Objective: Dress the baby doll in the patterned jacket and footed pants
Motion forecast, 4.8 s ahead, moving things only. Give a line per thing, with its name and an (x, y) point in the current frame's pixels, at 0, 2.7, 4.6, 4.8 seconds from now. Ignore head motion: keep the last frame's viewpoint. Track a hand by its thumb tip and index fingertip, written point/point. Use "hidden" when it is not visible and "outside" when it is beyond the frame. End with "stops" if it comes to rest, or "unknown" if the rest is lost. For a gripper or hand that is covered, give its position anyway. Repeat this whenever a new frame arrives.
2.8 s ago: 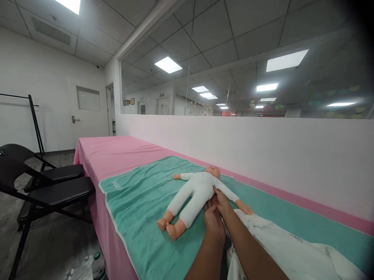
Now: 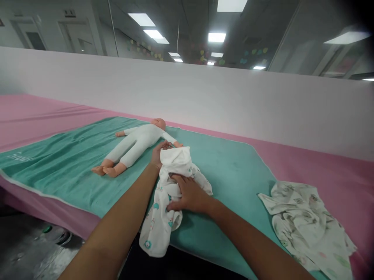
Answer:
white patterned baby jacket: (292, 206) (301, 215) (214, 172) (226, 187)
left hand: (168, 141)/(170, 145) (165, 185)/(172, 181) unknown
right hand: (170, 205)/(170, 179) (317, 238)/(316, 222) (261, 170)/(252, 167) (294, 177)/(270, 179)

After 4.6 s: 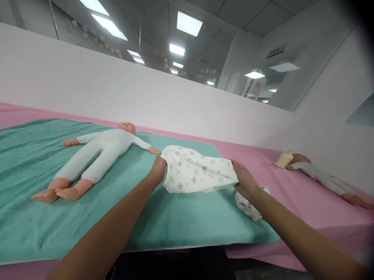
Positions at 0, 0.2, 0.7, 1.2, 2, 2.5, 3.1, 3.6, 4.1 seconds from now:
white patterned baby jacket: (196, 171) (208, 180) (233, 188) (206, 182) (182, 168) (184, 162) (188, 165) (184, 166) (184, 166)
right hand: (229, 162)/(222, 161) (247, 164)/(234, 168) (254, 157)/(247, 151) (254, 153)/(248, 151) (201, 153)/(203, 155) (186, 167)/(185, 162) (206, 175)/(205, 180) (196, 179)/(192, 177) (185, 160)/(190, 156)

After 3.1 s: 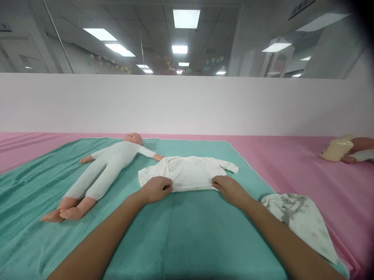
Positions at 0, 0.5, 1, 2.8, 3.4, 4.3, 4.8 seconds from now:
baby doll with white cloth body: (117, 155) (117, 155) (117, 155) hidden (101, 148) (199, 169) (192, 168)
left hand: (174, 186)/(166, 192) (180, 175)/(181, 173) (175, 164)/(173, 158) unknown
right hand: (212, 183)/(213, 188) (201, 189)/(198, 185) (190, 165)/(198, 159) unknown

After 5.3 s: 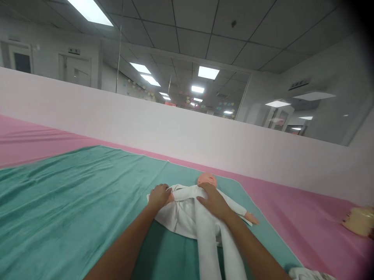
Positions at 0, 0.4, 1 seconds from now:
baby doll with white cloth body: (207, 207) (210, 208) (217, 209)
white patterned baby jacket: (180, 215) (180, 216) (200, 217)
left hand: (170, 189)/(169, 191) (169, 190)/(168, 193) (173, 186)/(176, 183)
right hand: (200, 197)/(199, 188) (177, 202)/(179, 195) (187, 195)/(189, 193)

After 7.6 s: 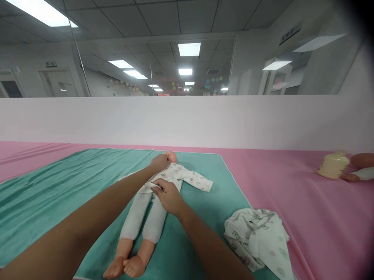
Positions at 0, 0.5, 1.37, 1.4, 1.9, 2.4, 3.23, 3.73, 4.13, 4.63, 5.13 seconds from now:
left hand: (170, 162)/(170, 163) (167, 158)/(168, 156) (153, 170)/(152, 176) (154, 170)/(152, 174) (155, 171)/(155, 166) (147, 173)/(147, 179) unknown
right hand: (156, 186)/(151, 187) (186, 175)/(186, 173) (177, 176)/(176, 177) (177, 176)/(176, 176) (167, 184)/(176, 170) (185, 226)/(183, 213) unknown

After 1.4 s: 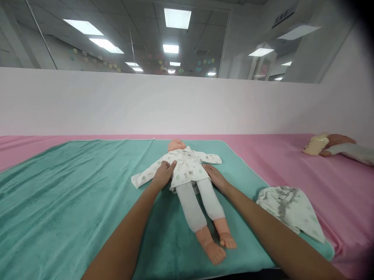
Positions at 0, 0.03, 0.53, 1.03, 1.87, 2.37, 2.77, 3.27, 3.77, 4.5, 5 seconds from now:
left hand: (175, 162)/(171, 168) (176, 161)/(171, 166) (177, 163)/(172, 157) (170, 166)/(167, 172) unknown
right hand: (204, 166)/(199, 166) (203, 166)/(199, 165) (195, 175)/(198, 159) (233, 213)/(225, 201) unknown

